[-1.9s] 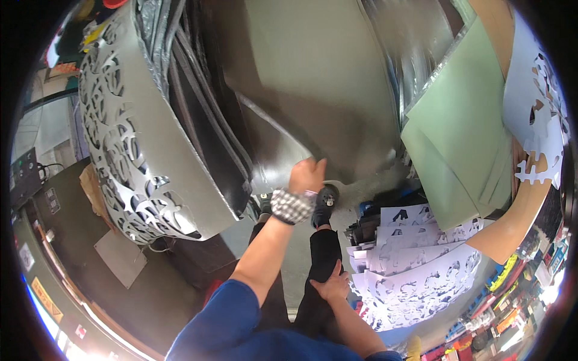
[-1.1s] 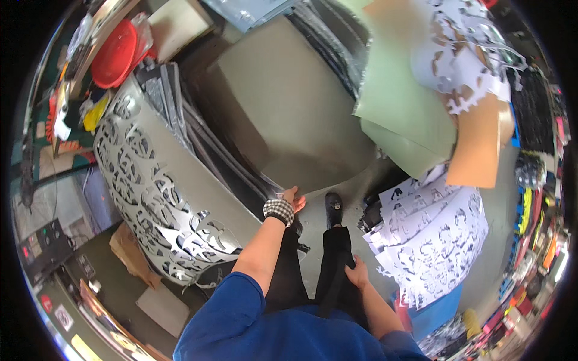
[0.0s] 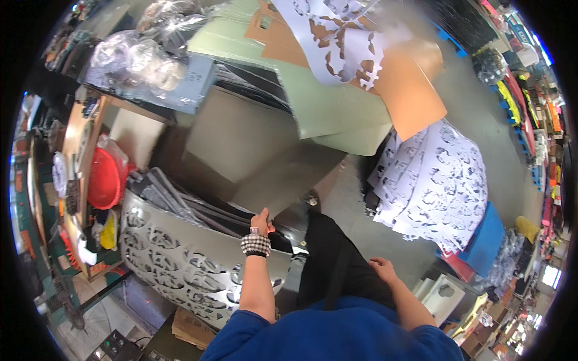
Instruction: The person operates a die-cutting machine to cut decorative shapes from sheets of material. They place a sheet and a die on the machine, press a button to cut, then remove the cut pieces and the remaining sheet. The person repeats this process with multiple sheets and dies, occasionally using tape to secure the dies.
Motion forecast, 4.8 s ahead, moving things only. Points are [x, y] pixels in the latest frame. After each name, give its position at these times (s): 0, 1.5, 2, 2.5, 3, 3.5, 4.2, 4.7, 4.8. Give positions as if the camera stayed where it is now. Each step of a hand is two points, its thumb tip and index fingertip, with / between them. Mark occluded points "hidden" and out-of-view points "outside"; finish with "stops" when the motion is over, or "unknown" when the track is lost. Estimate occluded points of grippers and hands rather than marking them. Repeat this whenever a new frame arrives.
grey material sheet: [257, 158] [246, 241] [290, 326] [336, 328] [341, 302] [380, 352] outside outside outside
left hand: [265, 207]/[269, 218] [302, 349]/[284, 352] outside outside [347, 346]/[342, 352] outside outside outside outside
right hand: [369, 262]/[370, 261] [367, 261]/[348, 252] [417, 302]/[392, 290] [436, 285]/[419, 273] [448, 252]/[444, 258] [377, 342]/[356, 360] outside outside outside

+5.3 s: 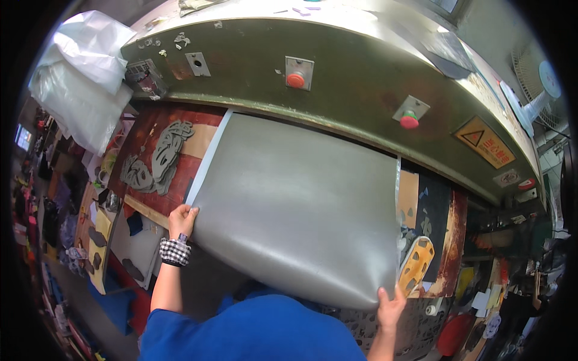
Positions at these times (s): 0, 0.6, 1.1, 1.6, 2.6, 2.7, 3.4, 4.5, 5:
grey material sheet: [296, 208] [293, 206] [302, 182] [309, 185] [302, 180] stops
yellow cutting die: [415, 264] [415, 264] [415, 264] [418, 260] [406, 270] [401, 267] [234, 162] hidden hidden
red wooden sliding press table: [294, 212] [294, 212] [294, 212] [294, 212] [294, 212] [294, 212] [294, 212] [294, 190] [295, 181]
left hand: [195, 205]/[190, 206] [194, 219]/[185, 209] [201, 171]/[196, 161] [193, 168]/[188, 161] [205, 177]/[200, 169] [206, 178]/[202, 169] [219, 184]/[215, 173] [237, 153]/[236, 151] [235, 156]/[234, 157]
right hand: [383, 286]/[390, 272] [372, 277]/[379, 276] [378, 240]/[391, 235] [392, 278]/[426, 264] [420, 289]/[411, 264] [412, 287]/[406, 260] [231, 194]/[243, 171] [413, 134]/[449, 153] [339, 199]/[346, 190]

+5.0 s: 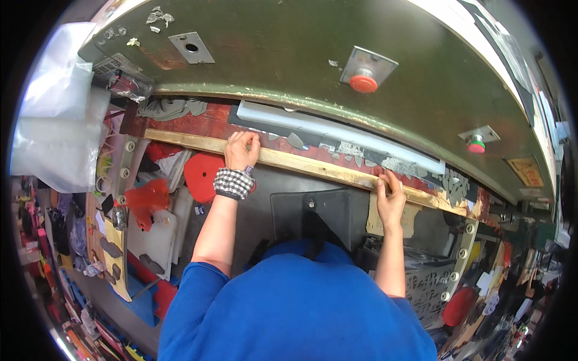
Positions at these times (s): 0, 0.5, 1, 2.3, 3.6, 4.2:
yellow cutting die: hidden [274, 132] [288, 162] [322, 159] hidden [319, 154]
red wooden sliding press table: [316, 149] [308, 170] [302, 188] [302, 188] [334, 169] [314, 168]
left hand: [255, 138]/[254, 140] [240, 159]/[238, 150] [253, 175]/[253, 172] [254, 165]/[255, 153] [262, 143]/[260, 144] [260, 158]/[255, 162]
right hand: [378, 184]/[385, 175] [297, 165]/[319, 134] [290, 206]/[319, 162] [305, 204]/[333, 170] [533, 168]/[539, 166] [506, 28]/[513, 35]

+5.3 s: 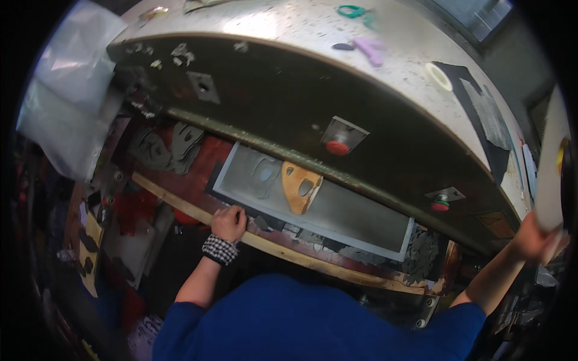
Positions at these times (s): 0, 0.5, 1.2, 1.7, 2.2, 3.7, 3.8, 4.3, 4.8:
white tape roll: hidden [292, 258] [294, 278] [298, 276] [291, 264] [277, 293] [273, 295] [267, 290] [263, 291]
red wooden sliding press table: [294, 218] [273, 211] stops
left hand: [242, 212]/[239, 214] [253, 238]/[255, 225] [280, 294]/[290, 266] [274, 287]/[277, 264] [278, 265]/[275, 241] [271, 283]/[272, 276] [268, 286]/[270, 277] [256, 286]/[254, 278] [253, 293]/[254, 282]

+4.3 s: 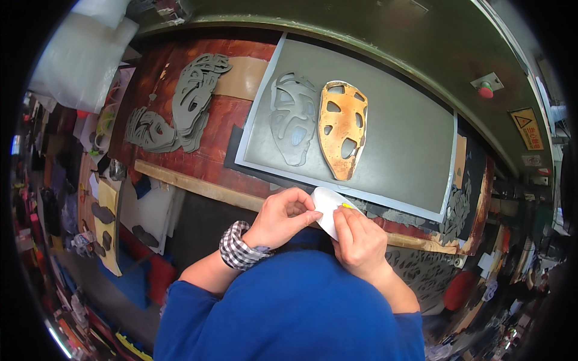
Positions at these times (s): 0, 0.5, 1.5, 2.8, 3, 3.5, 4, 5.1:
white tape roll: [338, 211] [334, 213] [335, 211] [364, 218] [364, 219] [359, 215] [367, 211] [362, 218]
small piece of white tape: hidden [306, 221] [297, 158] [318, 147] [318, 144] [318, 140] hidden hidden
left hand: [316, 216]/[313, 205] [313, 227]/[313, 211] [297, 165]/[296, 157] [314, 148]/[318, 145] [315, 147]/[319, 141] [313, 147]/[312, 134] [313, 156]/[310, 126] [343, 209]/[353, 189]
right hand: [341, 227]/[341, 209] [336, 229]/[337, 213] [346, 218]/[351, 206] [377, 219]/[385, 209] [377, 220]/[385, 209] [372, 217]/[380, 206] [378, 214]/[388, 203] [365, 233]/[378, 214]

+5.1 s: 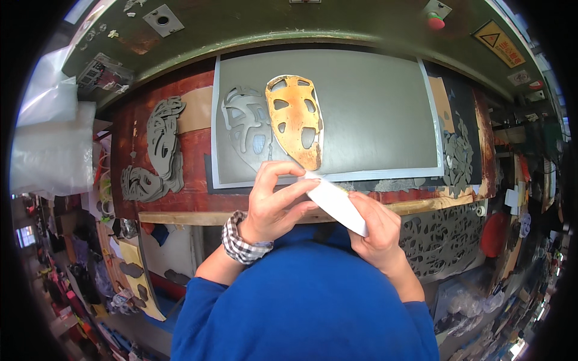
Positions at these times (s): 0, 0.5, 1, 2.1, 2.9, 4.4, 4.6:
white tape roll: [337, 204] [343, 193] [357, 192] [359, 187] [363, 176] [401, 188] [401, 188]
small piece of white tape: hidden hidden [316, 206] [317, 200] [291, 145] [321, 139] [316, 140]
left hand: [315, 202]/[315, 180] [308, 202]/[303, 195] [327, 213]/[322, 187] [328, 202]/[322, 195] [294, 144]/[296, 140] [330, 135]/[326, 132] [323, 137]/[321, 131]
right hand: [350, 217]/[352, 196] [354, 214]/[346, 192] [356, 208]/[356, 191] [356, 201]/[359, 184] [374, 193]/[381, 175] [405, 198]/[419, 192] [404, 197]/[418, 192]

